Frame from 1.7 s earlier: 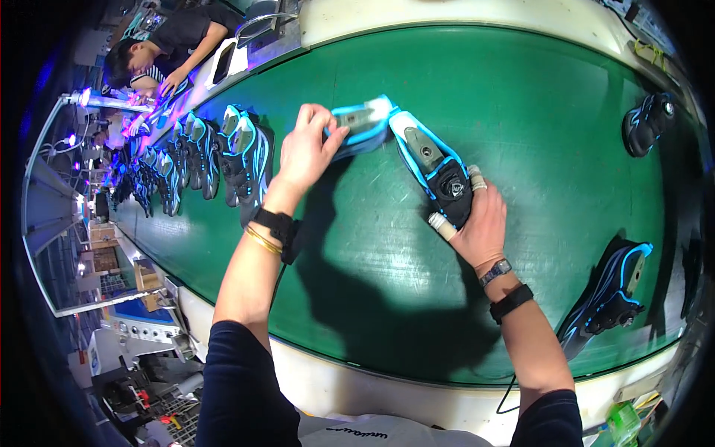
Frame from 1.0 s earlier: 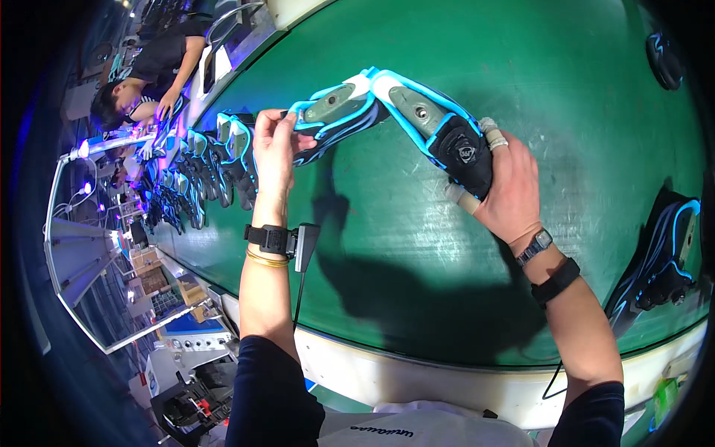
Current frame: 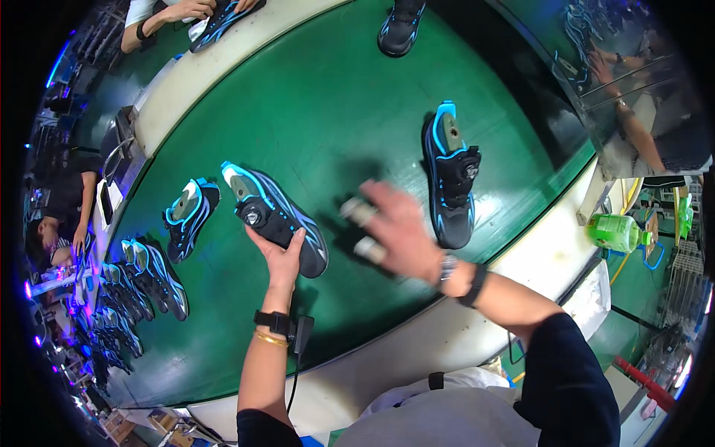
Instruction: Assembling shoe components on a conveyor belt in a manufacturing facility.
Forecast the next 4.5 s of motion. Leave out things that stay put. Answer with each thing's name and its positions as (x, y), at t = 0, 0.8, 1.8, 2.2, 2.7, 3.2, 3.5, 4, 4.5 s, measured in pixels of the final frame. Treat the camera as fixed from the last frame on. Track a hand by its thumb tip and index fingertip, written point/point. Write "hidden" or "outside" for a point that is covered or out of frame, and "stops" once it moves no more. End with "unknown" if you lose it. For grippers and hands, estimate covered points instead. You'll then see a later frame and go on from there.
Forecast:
black and blue dial sneaker: (274, 221) (261, 224) (309, 377) (330, 404) (333, 413) stops
black and blue dial sneaker: (451, 179) (444, 188) (409, 283) (422, 424) (436, 397) (432, 392) stops
left hand: (302, 231)/(253, 221) (286, 234)/(234, 225) (333, 392)/(296, 374) (346, 407)/(306, 418) (406, 376)/(397, 374) (413, 373)/(403, 360) (422, 373)/(404, 361) (418, 375)/(405, 367) (422, 370)/(409, 363)
right hand: (369, 246)/(355, 206) (459, 220)/(453, 214) (429, 266)/(435, 242) (444, 397)/(425, 390) (460, 370)/(444, 366) (444, 382)/(428, 375) (435, 380)/(415, 380) (432, 382)/(420, 378) (439, 379)/(432, 375)

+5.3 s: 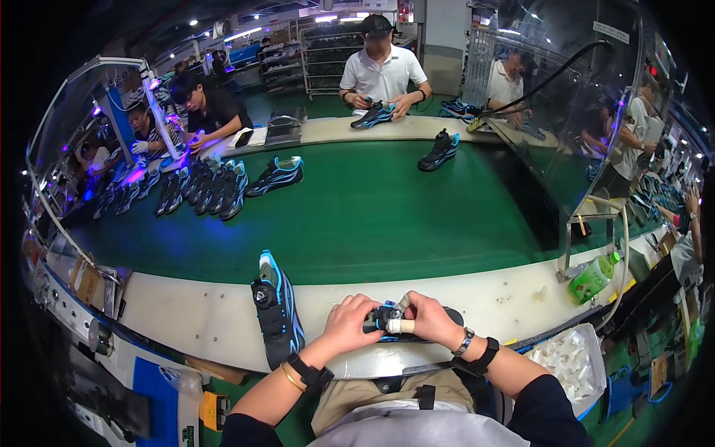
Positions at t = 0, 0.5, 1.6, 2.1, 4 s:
left hand: (382, 333)/(380, 309) (381, 332)/(380, 306) (382, 336)/(377, 295) (378, 331)/(369, 295) (344, 312)/(340, 303)
right hand: (400, 321)/(403, 308) (399, 324)/(399, 304) (389, 317)/(396, 303) (386, 312)/(400, 308) (352, 322)/(322, 293)

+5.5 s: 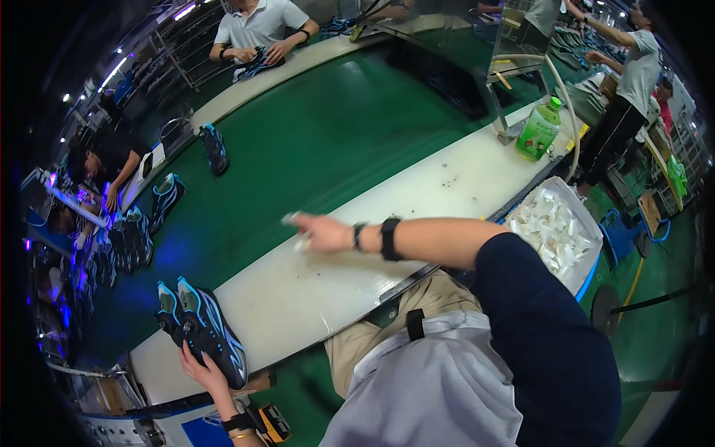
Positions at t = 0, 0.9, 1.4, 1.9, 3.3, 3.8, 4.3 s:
black and blue dial sneaker: hidden (441, 84) (451, 86) (435, 90) (362, 281) stops
left hand: (208, 354)/(186, 342) (310, 354)/(287, 323) (304, 371)/(281, 337) (312, 352)/(289, 321) (328, 256)/(315, 236) (344, 257)/(317, 229) (345, 255)/(317, 231)
right hand: (299, 251)/(287, 219) (439, 76)/(466, 73) (456, 71)/(467, 65) (440, 89)/(447, 80) (377, 237)/(362, 204) (350, 251)/(319, 219) (352, 247)/(324, 221)

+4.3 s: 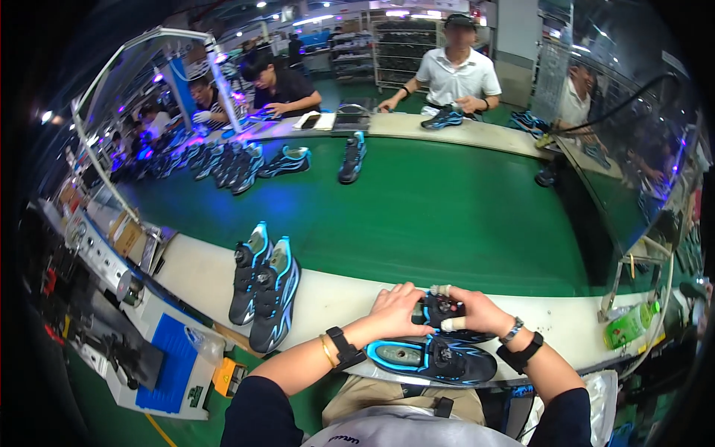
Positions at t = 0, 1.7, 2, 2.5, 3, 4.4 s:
left hand: (433, 330)/(426, 295) (420, 324)/(423, 297) (419, 326)/(427, 297) (424, 332)/(430, 298) (428, 334)/(431, 298) (412, 386)/(418, 351)
right hand: (445, 329)/(440, 293) (437, 322)/(447, 303) (437, 323)/(448, 306) (442, 313)/(454, 307) (442, 319)/(457, 312) (436, 386)/(435, 352)

